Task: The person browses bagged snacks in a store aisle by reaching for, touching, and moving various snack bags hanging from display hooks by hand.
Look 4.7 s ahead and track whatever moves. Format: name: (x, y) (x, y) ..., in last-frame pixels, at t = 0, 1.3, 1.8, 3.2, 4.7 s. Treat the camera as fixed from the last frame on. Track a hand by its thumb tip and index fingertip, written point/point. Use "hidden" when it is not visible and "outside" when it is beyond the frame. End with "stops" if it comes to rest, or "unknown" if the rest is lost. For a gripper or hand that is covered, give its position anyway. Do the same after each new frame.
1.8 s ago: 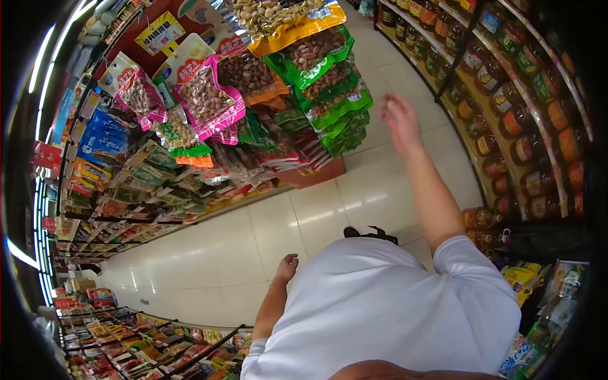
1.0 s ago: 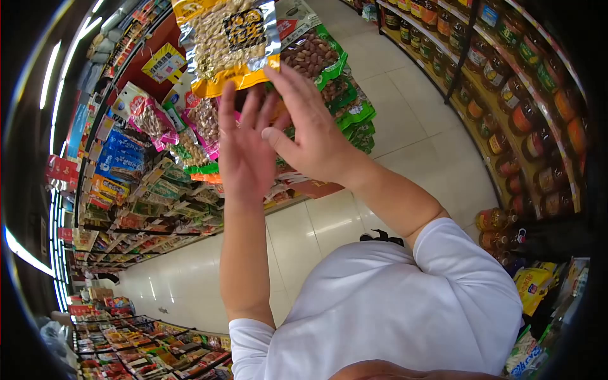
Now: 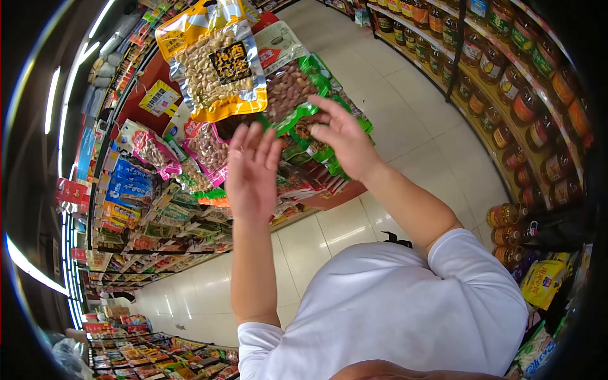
green and white bag of red peanuts: (288, 84) (267, 99) stops
dark green bag of spiced peanuts: (306, 128) (303, 132) (281, 138) (278, 144) (278, 144)
bright green nut bag with black label: (320, 144) (320, 144) (320, 144) (356, 111) (340, 120)
left hand: (239, 151)/(246, 126) (263, 177)/(273, 162) (256, 174)/(267, 149) (306, 182)/(310, 172) (297, 182)/(299, 175)
right hand: (313, 129)/(308, 99) (324, 150)/(321, 127) (359, 154)/(365, 128) (379, 143)/(377, 118) (367, 159)/(362, 143)

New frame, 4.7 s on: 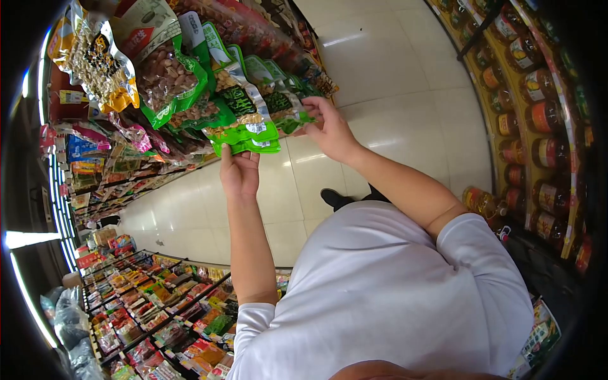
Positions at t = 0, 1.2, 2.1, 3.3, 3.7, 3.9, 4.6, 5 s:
bright green nut bag with black label: (239, 102) (243, 94) (245, 88) (244, 84) stops
bright green nut bag with black label: (277, 103) (265, 117) (264, 119) (263, 120) stops
left hand: (223, 145)/(229, 133) (238, 141)/(251, 131) (253, 138)/(260, 137) (269, 138)/(279, 136) (275, 136)/(285, 135) stops
right hand: (308, 126)/(306, 104) (307, 139)/(302, 115) (303, 151)/(300, 128) (307, 148)/(307, 126) (315, 143)/(315, 121) (319, 130)/(321, 109) (319, 153)/(310, 133) (317, 149)/(307, 135)

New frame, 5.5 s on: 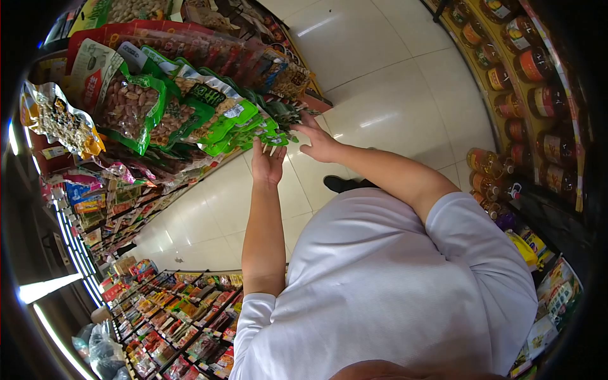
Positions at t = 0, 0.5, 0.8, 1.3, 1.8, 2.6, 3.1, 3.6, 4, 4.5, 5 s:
bright green nut bag with black label: (206, 96) (206, 97) (205, 97) (206, 99) (224, 94) stops
left hand: (255, 137)/(267, 135) (256, 137)/(268, 136) (256, 137)/(268, 136) (258, 135)/(271, 134) (285, 154)/(291, 154) outside/(267, 374) (213, 372)/(216, 367) (196, 364)/(202, 363) (197, 364)/(204, 365) (196, 368)/(202, 365) (206, 338)/(206, 336)
right hand: (303, 147)/(290, 128) (303, 135)/(304, 118) (301, 131)/(303, 108) (304, 137)/(303, 113) (325, 123)/(327, 105) (313, 125)/(311, 118) (223, 168)/(223, 139) (218, 166)/(216, 134) (214, 183)/(213, 149) (257, 169)/(260, 149) (262, 181)/(263, 167)

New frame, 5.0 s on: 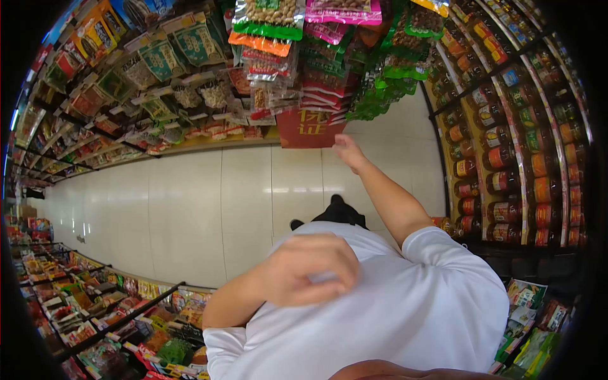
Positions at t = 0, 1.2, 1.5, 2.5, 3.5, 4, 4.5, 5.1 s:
pink-edged peanut bag: (342, 8) outside outside stops
green and silver peanut bag: (270, 9) (270, 9) (270, 9) (273, 4) (246, 2) (236, 2) (232, 5) (220, 3)
orange-edged snack bag: (259, 44) (259, 44) (259, 44) (256, 42) (244, 48) (220, 51) (214, 51) (199, 48)
clear red-topped peanut bag: (266, 63) (266, 63) (266, 63) (266, 63) (266, 63) (269, 38) (254, 34) (265, 35)
left hand: (349, 287)/(348, 282) (330, 13)/(329, 10) (327, 21)/(321, 14) (209, 41)/(223, 34) (198, 31)/(218, 22) (193, 25)/(213, 17) (192, 24)/(212, 16) (182, 25)/(205, 16)
right hand: (333, 147)/(334, 137) (363, 44)/(380, 18) (357, 48)/(368, 32) (270, 48)/(286, 24) (236, 78)/(256, 44) (267, 73)/(284, 48) (244, 78)/(264, 49) (274, 77)/(296, 54)

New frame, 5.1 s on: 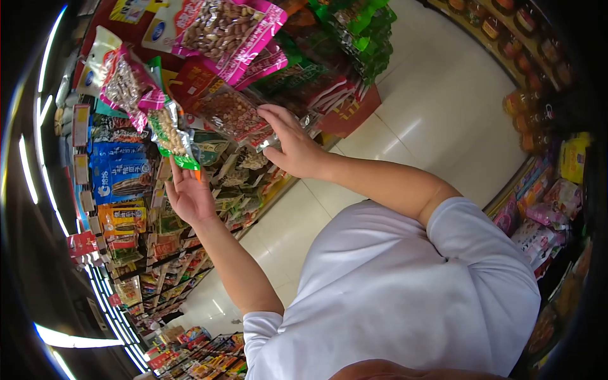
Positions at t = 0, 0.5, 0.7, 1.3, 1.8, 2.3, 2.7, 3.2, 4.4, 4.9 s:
green and silver peanut bag: (169, 131) (175, 123) (179, 121) (176, 123) (177, 123) (174, 122) (173, 125) (171, 124) (181, 117) (179, 118)
orange-edged snack bag: (198, 174) (209, 168) (216, 159) (211, 163) (212, 161) (207, 163) (205, 165) (205, 165) (220, 152) (211, 154)
clear red-topped peanut bag: (228, 109) (210, 124) (209, 132) (210, 139) (210, 134) (204, 136) (200, 137) (198, 138) (219, 134) (217, 139)
clear red-topped peanut bag: (253, 115) (253, 115) (253, 115) (245, 119) (232, 133) (217, 135) (213, 136) (212, 133) (232, 140) (226, 142)
left hand: (166, 182)/(172, 155) (172, 174)/(179, 149) (184, 173)/(188, 155) (210, 166)/(211, 156) (210, 164)/(213, 153) (206, 165)/(214, 156) (206, 165)/(213, 155) (207, 164)/(213, 152) (226, 158)/(234, 150) (221, 164)/(226, 151)
right hand: (270, 148)/(263, 112) (257, 187)/(240, 144) (249, 198)/(234, 152) (280, 147)/(272, 113) (256, 173)/(240, 145) (243, 196)/(230, 159) (243, 188)/(229, 160) (236, 174)/(228, 160) (251, 165)/(235, 131) (261, 145)/(263, 115)

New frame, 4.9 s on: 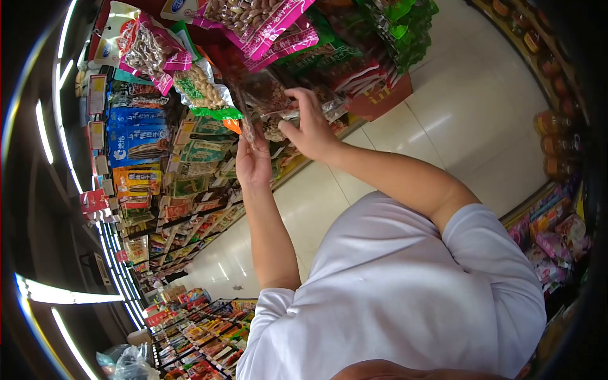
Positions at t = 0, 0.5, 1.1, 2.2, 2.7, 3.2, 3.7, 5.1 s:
green and silver peanut bag: (201, 87) (199, 89) (202, 87) (201, 85) (202, 86) (204, 86) (205, 86) (219, 74)
orange-edged snack bag: (232, 125) (231, 126) (233, 123) (232, 122) (233, 119) (233, 120) (235, 119) (238, 108)
clear red-topped peanut bag: (240, 109) (239, 110) (241, 110) (241, 108) (244, 110) (245, 110) (246, 110) (267, 107)
clear red-topped peanut bag: (269, 97) (260, 105) (260, 105) (263, 105) (264, 117) (264, 115) (266, 118) hidden
left hand: (241, 136)/(248, 123) (237, 138)/(244, 125) (239, 133)/(246, 120) (242, 132)/(248, 119) (241, 131)/(247, 122) (239, 130)/(245, 122) (240, 130)/(245, 121) (245, 122)/(246, 112)
right hand: (283, 123)/(289, 92) (278, 123)/(274, 116) (273, 123)/(275, 98) (263, 139)/(267, 122) (303, 114)/(309, 95) (288, 134)/(288, 119) (308, 118)/(296, 102) (307, 126)/(308, 96)

